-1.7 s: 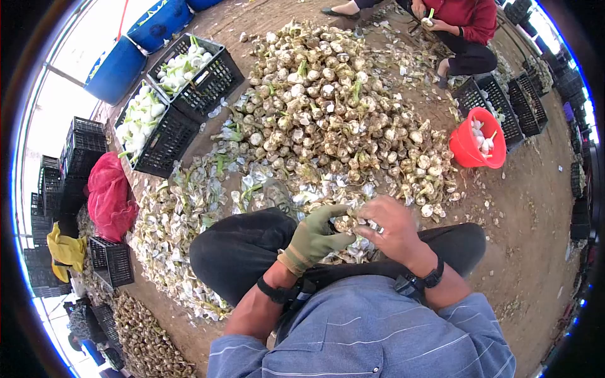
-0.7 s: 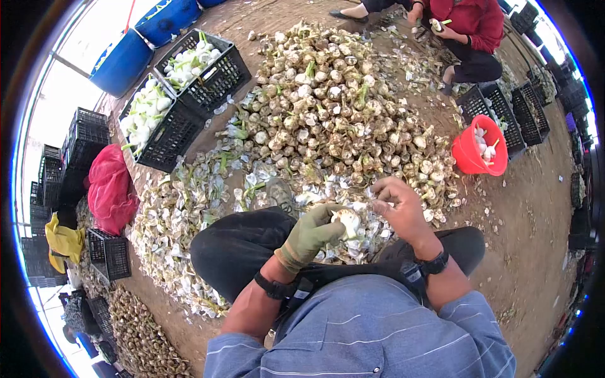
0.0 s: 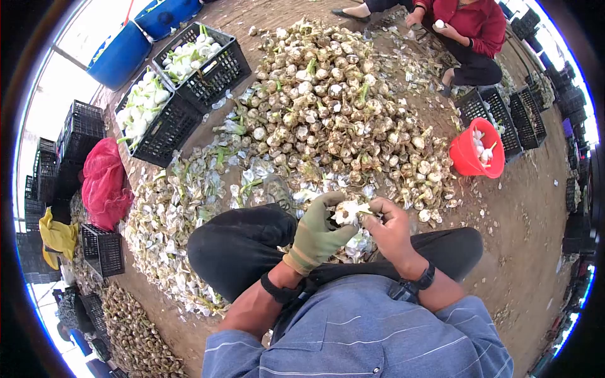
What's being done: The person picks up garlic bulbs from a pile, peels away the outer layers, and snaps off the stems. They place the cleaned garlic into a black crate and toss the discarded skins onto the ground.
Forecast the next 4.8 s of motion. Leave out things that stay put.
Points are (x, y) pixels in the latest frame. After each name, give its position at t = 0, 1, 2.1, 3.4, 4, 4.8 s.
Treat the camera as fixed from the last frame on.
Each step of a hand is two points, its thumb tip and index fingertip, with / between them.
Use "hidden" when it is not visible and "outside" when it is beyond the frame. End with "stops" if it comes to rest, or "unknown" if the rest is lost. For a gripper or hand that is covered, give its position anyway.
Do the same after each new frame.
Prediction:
garlic bulb with short stem: (347, 213) (344, 219) (331, 199) (333, 216) (331, 218) (346, 211)
left hand: (353, 228)/(341, 196) (353, 234)/(341, 205) (320, 191)/(330, 182) (324, 205)/(337, 195) (328, 210)/(336, 196) (337, 219)/(341, 199)
right hand: (364, 217)/(365, 210) (360, 223)/(363, 216) (355, 232)/(354, 228) (359, 215)/(356, 215) (343, 225)/(347, 218) (350, 224)/(354, 203)

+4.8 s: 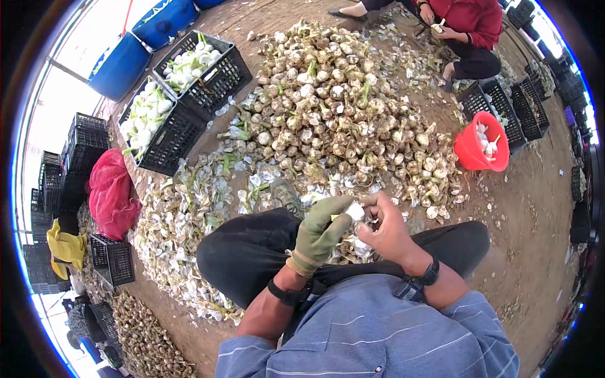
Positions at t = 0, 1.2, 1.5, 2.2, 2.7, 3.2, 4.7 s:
garlic bulb with green stem: hidden hidden hidden (373, 161) (385, 189) (364, 190) (367, 200)
left hand: (345, 221)/(348, 202) (189, 65)/(209, 58) (291, 113)/(300, 109) (363, 157)/(354, 144) (402, 202)/(391, 178) (379, 197)/(364, 170) (366, 201)/(371, 190)
right hand: (357, 225)/(361, 205) (365, 199)/(368, 200) (391, 188)/(396, 189) (391, 145)/(387, 148) (424, 174)/(418, 168) (414, 187)/(412, 176) (387, 215)/(384, 203)

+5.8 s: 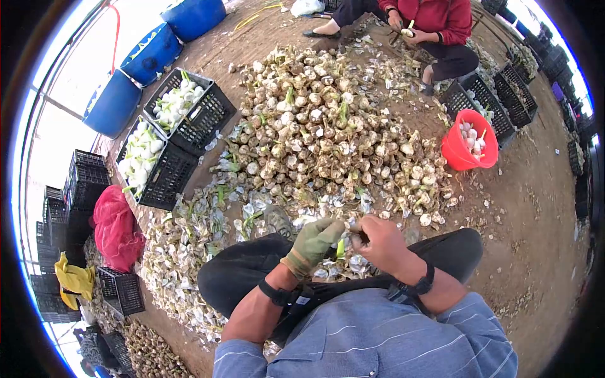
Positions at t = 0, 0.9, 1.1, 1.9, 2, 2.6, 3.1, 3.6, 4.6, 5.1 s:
garlic bulb with green stem: (341, 232) (342, 217) (345, 220) (341, 224) (343, 223) (314, 198) hidden hidden hidden hidden
garlic bulb with green stem: hidden hidden hidden hidden hidden hidden hidden hidden (372, 212) (358, 226)
left hand: (340, 227)/(345, 226) (334, 220)/(337, 202) (341, 230)/(342, 205) (340, 233)/(336, 218) (343, 234)/(337, 220) (305, 202)/(302, 190) (221, 149)/(238, 139) (300, 152)/(295, 144) (384, 220)/(378, 193) (361, 234)/(364, 205)
right hand: (355, 237)/(354, 227) (360, 226)/(361, 211) (352, 230)/(356, 212) (354, 227)/(358, 218) (358, 223)/(359, 220) (355, 204)/(355, 207) (369, 208)/(375, 210) (427, 198)/(424, 196) (387, 209)/(386, 197) (372, 217)/(370, 205)

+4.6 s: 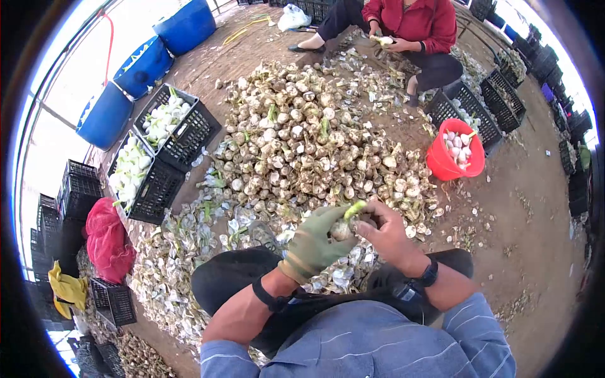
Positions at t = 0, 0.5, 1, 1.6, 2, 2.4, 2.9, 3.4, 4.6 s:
garlic bulb with green stem: (341, 230) (327, 243) (328, 244) (329, 240) (333, 259) (321, 251) (327, 258) (329, 257) (321, 250)
left hand: (353, 238)/(347, 211) (331, 251)/(331, 224) (335, 256)/(335, 224) (334, 251)/(335, 223) (330, 264)/(337, 243) (322, 255)/(329, 238) (320, 270)/(333, 246) (328, 266)/(333, 243) (323, 261)/(317, 239)
right hand: (357, 226)/(356, 214) (342, 234)/(340, 223) (346, 238)/(342, 229) (346, 244)/(350, 237) (352, 254)/(352, 246) (341, 257)/(342, 250) (360, 238)/(358, 234) (341, 262)/(342, 243) (328, 259)/(331, 234)

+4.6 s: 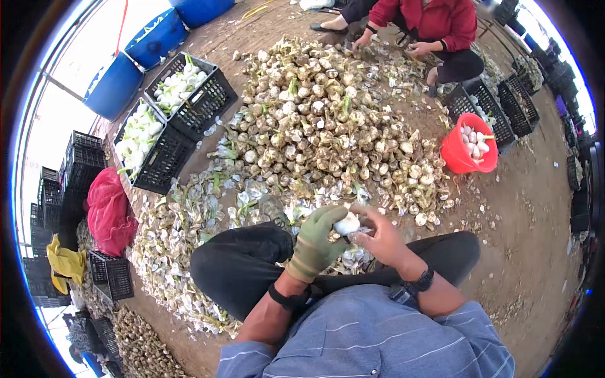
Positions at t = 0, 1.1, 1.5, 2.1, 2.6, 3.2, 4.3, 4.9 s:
garlic bulb with thick green stem: hidden hidden hidden (385, 190) (398, 230) (391, 257) (364, 243) (346, 241)
left hand: (348, 236)/(345, 211) (298, 198)/(299, 192) (331, 185)/(331, 181) (385, 185)/(384, 184) (405, 241)/(404, 207) (400, 272)/(400, 240) (359, 235)/(366, 225) (343, 236)/(360, 228)
right hand: (353, 234)/(355, 208) (435, 160)/(441, 165) (427, 217)/(430, 218) (397, 205)/(389, 179) (408, 219)/(402, 207) (403, 245)/(395, 230) (383, 247)/(383, 235) (371, 228)/(369, 221)

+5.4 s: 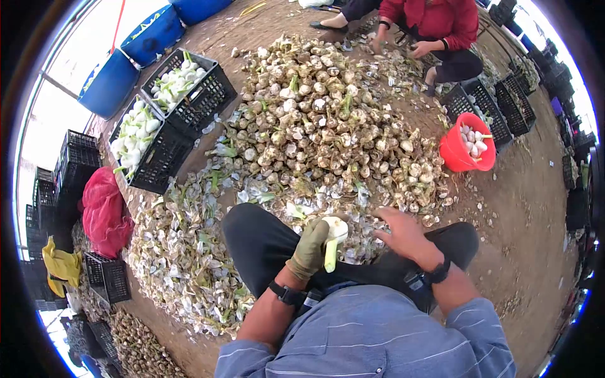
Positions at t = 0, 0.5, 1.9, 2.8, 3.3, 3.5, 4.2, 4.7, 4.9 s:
garlic bulb with thick green stem: (334, 230) (336, 239) (337, 238) (338, 239) (326, 216) (329, 188) (168, 149) (146, 137) hidden
left hand: (326, 221)/(343, 217) (337, 234)/(335, 223) (345, 249)/(343, 226) (346, 249)/(342, 224) (303, 207)/(318, 205) (271, 194)/(289, 200) (157, 146)/(163, 142) (132, 135)/(141, 134) (167, 132)/(175, 133)
right hand: (375, 233)/(375, 214) (349, 238)/(350, 231) (366, 208)/(362, 191) (367, 207)/(369, 189) (330, 231)/(329, 205) (339, 199)/(337, 184) (328, 198)/(335, 197) (349, 214)/(352, 211) (368, 194)/(370, 193)

